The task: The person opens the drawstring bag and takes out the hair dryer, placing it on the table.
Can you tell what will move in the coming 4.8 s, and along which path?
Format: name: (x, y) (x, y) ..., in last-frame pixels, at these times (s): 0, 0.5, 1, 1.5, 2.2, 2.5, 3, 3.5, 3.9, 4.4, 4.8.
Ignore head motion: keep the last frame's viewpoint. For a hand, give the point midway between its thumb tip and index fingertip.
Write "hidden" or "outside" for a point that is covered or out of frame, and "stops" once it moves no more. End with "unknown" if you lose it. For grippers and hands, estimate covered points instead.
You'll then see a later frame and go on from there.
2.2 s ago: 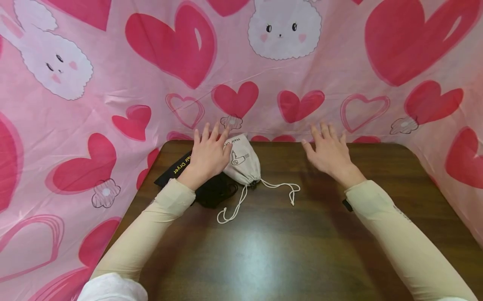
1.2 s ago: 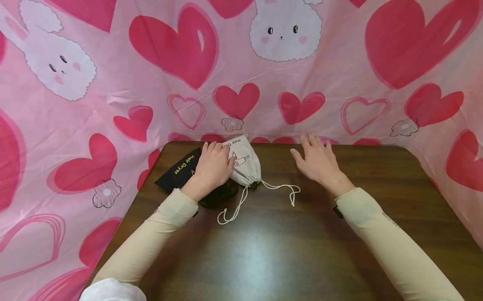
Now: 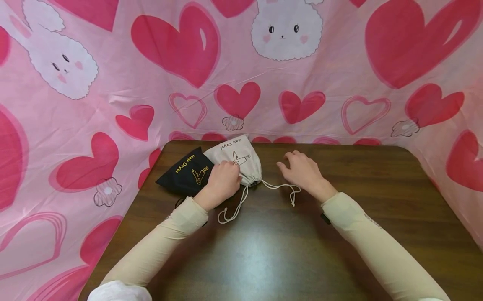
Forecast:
white drawstring hair dryer bag: (236, 157) (236, 157) (236, 157) (236, 155) (236, 156) (236, 155) (237, 156) (240, 158) (243, 159) (244, 161) (247, 163)
left hand: (237, 178) (241, 181) (244, 181) (243, 182) (244, 182) (245, 182) (247, 183) (252, 184) (254, 186) (256, 189) (258, 191)
right hand: (282, 162) (275, 170) (267, 177) (263, 179) (262, 179) (262, 178) (264, 178) (268, 179) (271, 181) (273, 183) (276, 185)

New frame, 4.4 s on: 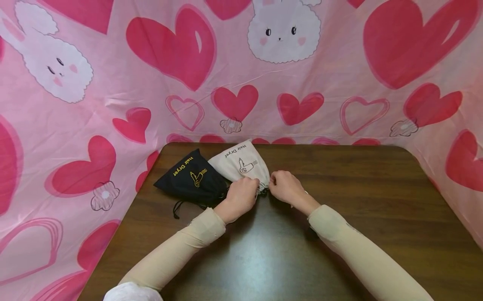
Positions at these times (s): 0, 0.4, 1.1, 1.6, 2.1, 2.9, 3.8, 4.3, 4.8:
white drawstring hair dryer bag: (242, 165) (244, 167) (246, 168) (247, 168) (247, 168) (247, 167) (249, 169) (251, 170) (252, 172)
left hand: (255, 192) (257, 194) (258, 196) (260, 194) (258, 200) (257, 198) (259, 197) (261, 200) (263, 203)
right hand: (272, 186) (275, 187) (278, 190) (277, 189) (277, 187) (275, 188) (277, 190) (280, 192) (282, 194)

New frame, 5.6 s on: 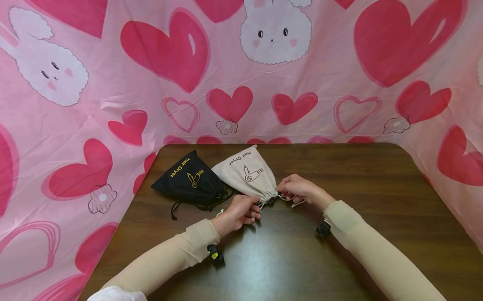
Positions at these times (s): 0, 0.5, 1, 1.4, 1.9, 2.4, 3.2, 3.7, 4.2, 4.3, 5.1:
right hand: (278, 192) (278, 193) (280, 192) (282, 192) (284, 193) (285, 192) (285, 192) (286, 192) stops

